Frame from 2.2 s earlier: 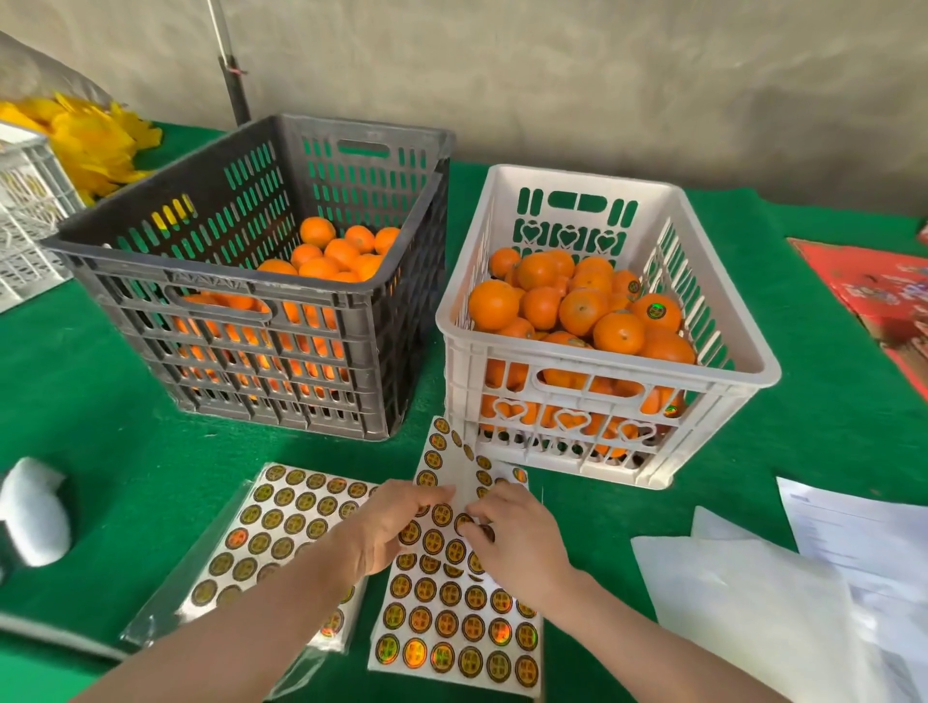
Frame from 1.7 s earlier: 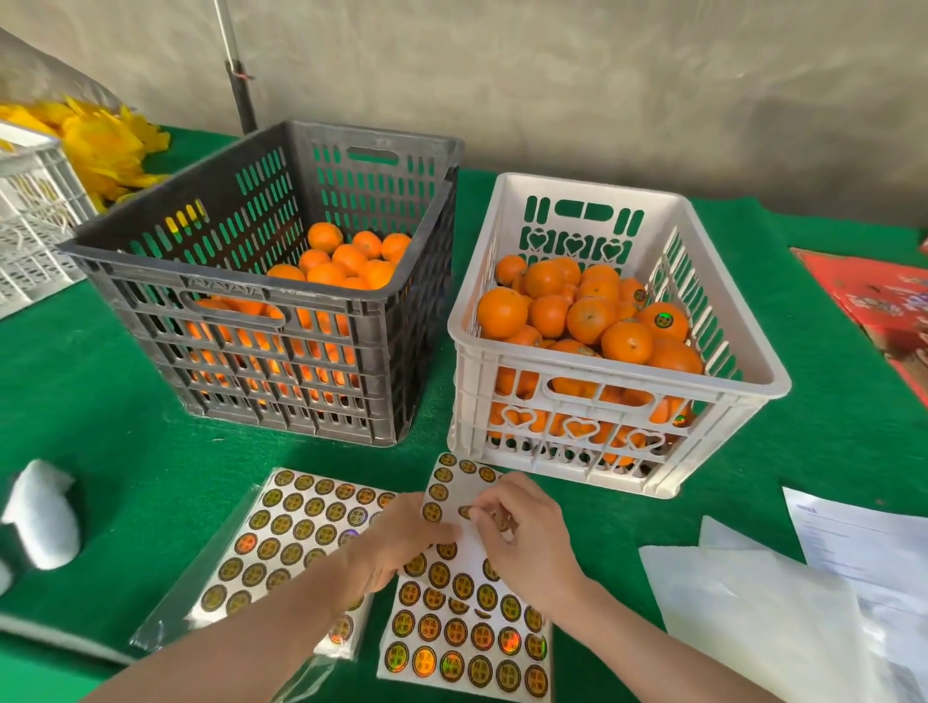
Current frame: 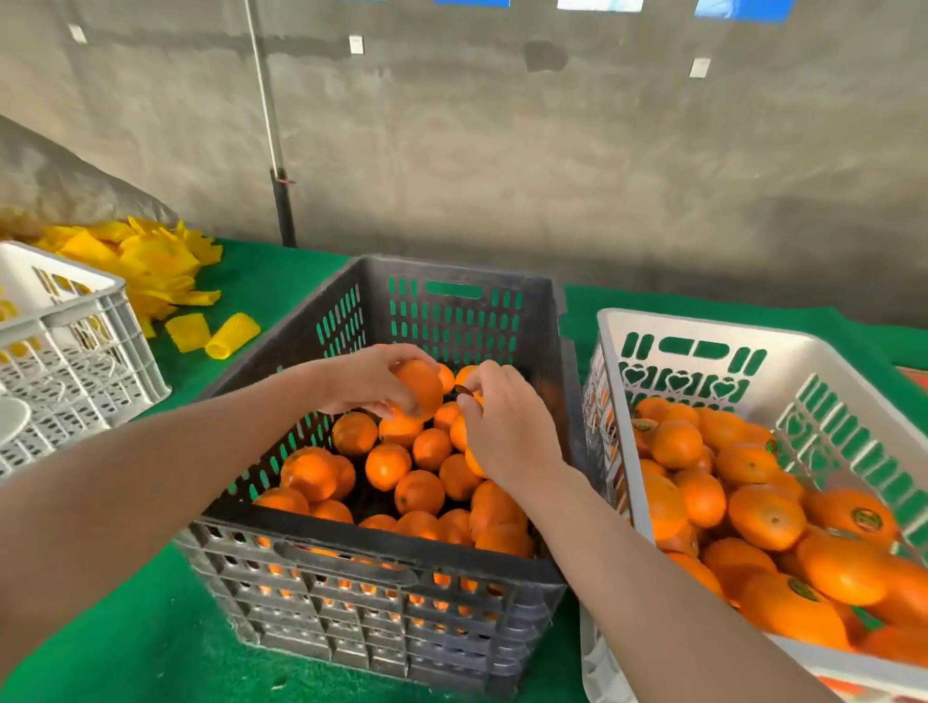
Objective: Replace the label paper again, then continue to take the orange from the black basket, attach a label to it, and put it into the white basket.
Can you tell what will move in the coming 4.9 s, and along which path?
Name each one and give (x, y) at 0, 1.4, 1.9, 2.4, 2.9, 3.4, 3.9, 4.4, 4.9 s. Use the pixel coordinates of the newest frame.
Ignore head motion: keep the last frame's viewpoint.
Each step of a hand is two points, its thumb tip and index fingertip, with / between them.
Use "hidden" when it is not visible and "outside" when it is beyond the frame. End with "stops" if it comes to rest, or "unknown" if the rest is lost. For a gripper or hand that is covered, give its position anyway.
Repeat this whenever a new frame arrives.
orange: (416, 388) (590, 456) (636, 470) (781, 441) stops
round holographic sticker: hidden (637, 471) (661, 481) (787, 435) (780, 444) (773, 452) stops
left hand: (424, 418)/(445, 378) (696, 482)/(686, 444) (735, 485)/(722, 466) (736, 533)/(732, 522) (760, 519)/(738, 524) outside/(713, 664) outside outside outside
right hand: (463, 387)/(465, 384) (694, 511)/(716, 509) (689, 575)/(733, 436) (829, 484)/(850, 422) outside/(896, 631) outside outside outside outside

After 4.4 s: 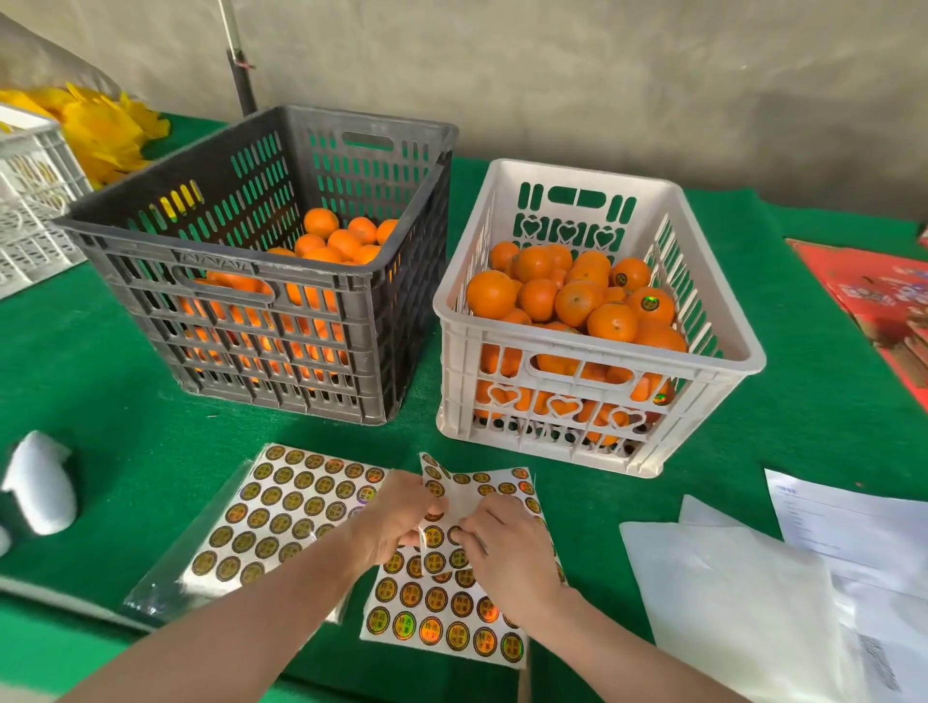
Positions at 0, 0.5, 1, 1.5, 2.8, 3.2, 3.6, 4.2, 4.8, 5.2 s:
orange: hidden (245, 259) (245, 259) (233, 279) (355, 201) (406, 209) (458, 226) (630, 267) (608, 268) (608, 268)
round holographic sticker: (457, 535) (405, 382) hidden hidden (365, 196) (427, 202) (468, 215) (635, 256) hidden hidden
left hand: (441, 509)/(449, 507) (426, 478)/(419, 443) (145, 173)/(165, 164) (226, 281)/(247, 276) (344, 149)/(384, 173) (394, 156)/(436, 165) (453, 180)/(499, 200) (528, 297)/(521, 300) (516, 289)/(519, 282) (429, 377)/(439, 357)
right hand: (452, 545)/(462, 545) (415, 382)/(408, 384) (265, 179)/(263, 125) (320, 199)/(317, 160) (366, 180)/(367, 189) (420, 195)/(424, 192) (432, 216)/(475, 166) (627, 278)/(657, 241) (461, 417)/(469, 430) (471, 470)/(450, 441)

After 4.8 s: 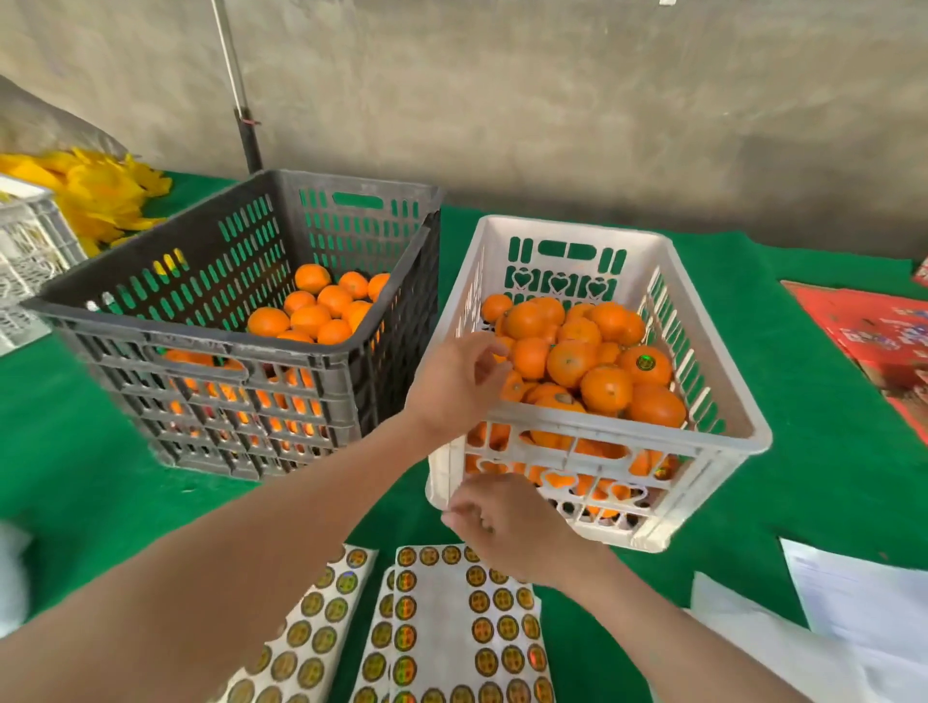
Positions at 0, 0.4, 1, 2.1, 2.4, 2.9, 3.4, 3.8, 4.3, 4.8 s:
partly used sticker sheet: (464, 628) (464, 628) (453, 605) (449, 620) stops
orange: hidden hidden hidden hidden hidden hidden (242, 288) (205, 221) (300, 248) (358, 291)
round holographic sticker: hidden hidden hidden (437, 504) hidden hidden hidden (271, 228) (332, 265) (381, 302)
left hand: (502, 361)/(505, 353) (411, 457)/(421, 437) (435, 564)/(454, 550) (433, 570)/(407, 507) (234, 398)/(238, 373) (189, 344)/(224, 326) (239, 317)/(267, 284) (214, 253)/(242, 206) (266, 206)/(353, 251) (336, 244)/(399, 273)
right hand: (444, 503)/(454, 515) (460, 551)/(438, 517) (470, 540)/(476, 531) (443, 501)/(440, 502) (311, 316)/(311, 257) (278, 279)/(274, 236) (304, 245)/(302, 206) (276, 212)/(262, 216) (342, 269)/(323, 262) (382, 284)/(380, 297)

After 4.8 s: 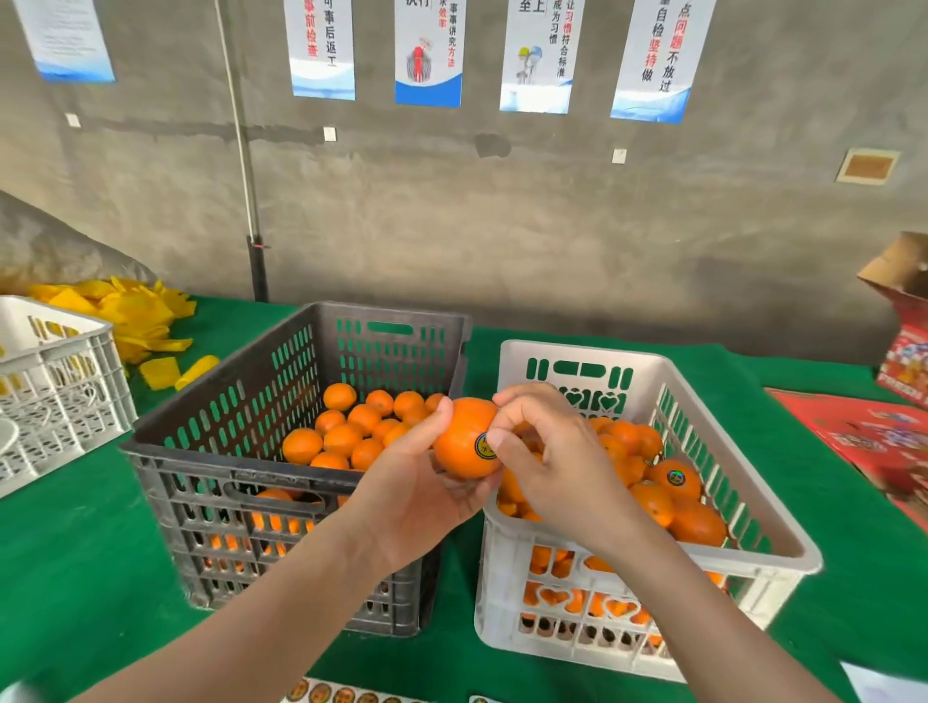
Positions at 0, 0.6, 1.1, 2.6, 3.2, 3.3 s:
orange: (468, 438) (475, 454) (560, 418) (606, 450) stops
round holographic sticker: (487, 446) (489, 467) (589, 413) hidden hidden hidden
left hand: (456, 401)/(489, 416) (480, 427)/(501, 434) (521, 435)/(527, 433) outside outside outside
right hand: (488, 431)/(487, 442) (488, 450)/(513, 390) (552, 436)/(577, 390) (531, 651)/(524, 636) outside outside

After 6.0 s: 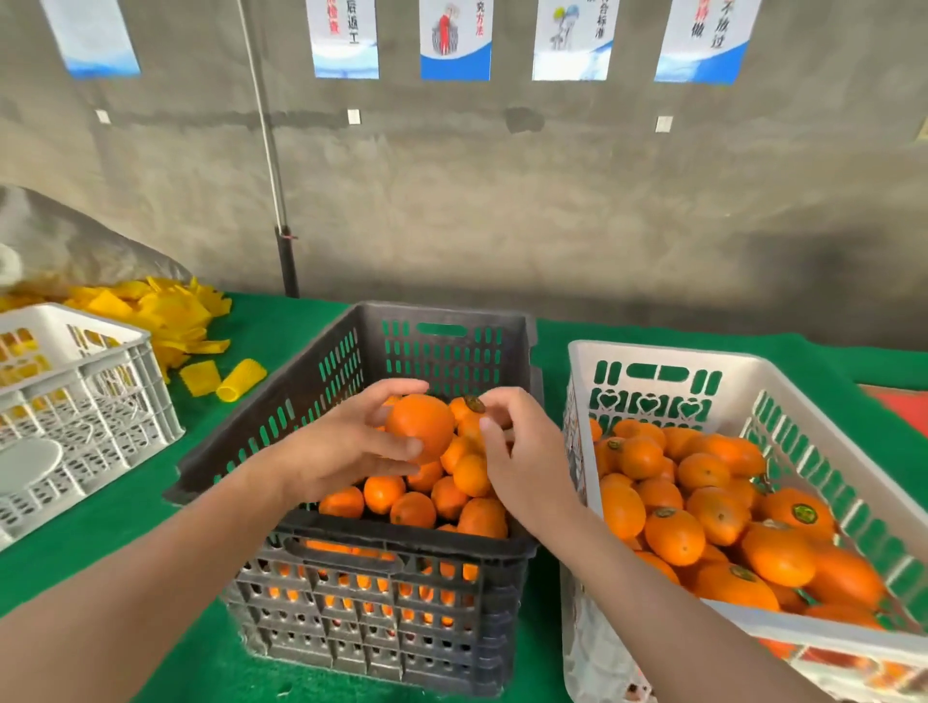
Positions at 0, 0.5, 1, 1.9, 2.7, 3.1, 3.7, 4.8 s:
orange: (419, 428) (507, 458) (609, 514) (620, 530) (762, 453) (752, 481) stops
round holographic sticker: (474, 403) (586, 426) (672, 472) (647, 539) (765, 455) (754, 459) (739, 464) (739, 464)
left hand: (434, 455)/(438, 391) (480, 414)/(546, 468) (619, 485)/(620, 470) (641, 510)/(637, 489) (688, 528)/(679, 496) (676, 498)/(668, 492) (627, 688)/(630, 643) outside
right hand: (481, 416)/(471, 402) (562, 501)/(578, 427) (672, 512)/(669, 468) (646, 530)/(661, 534) (758, 486)/(772, 428) (771, 451)/(778, 420) outside outside

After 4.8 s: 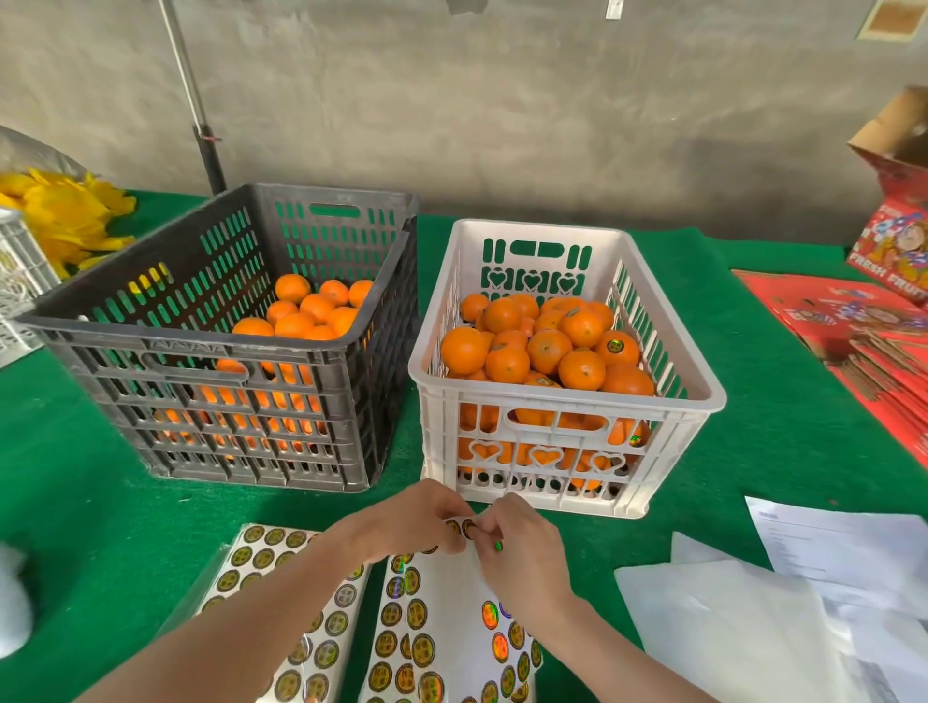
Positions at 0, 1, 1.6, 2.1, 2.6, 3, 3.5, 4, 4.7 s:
orange: hidden hidden hidden (284, 325) (266, 248) (337, 284) (373, 297) (426, 312) (533, 304)
round holographic sticker: (470, 529) (284, 213) (289, 217) (293, 220) (312, 236) (354, 298) (388, 303) (445, 317) (535, 304)
left hand: (459, 541)/(479, 539) (242, 294)/(248, 282) unknown
right hand: (475, 524)/(482, 536) (291, 258)/(286, 209) unknown

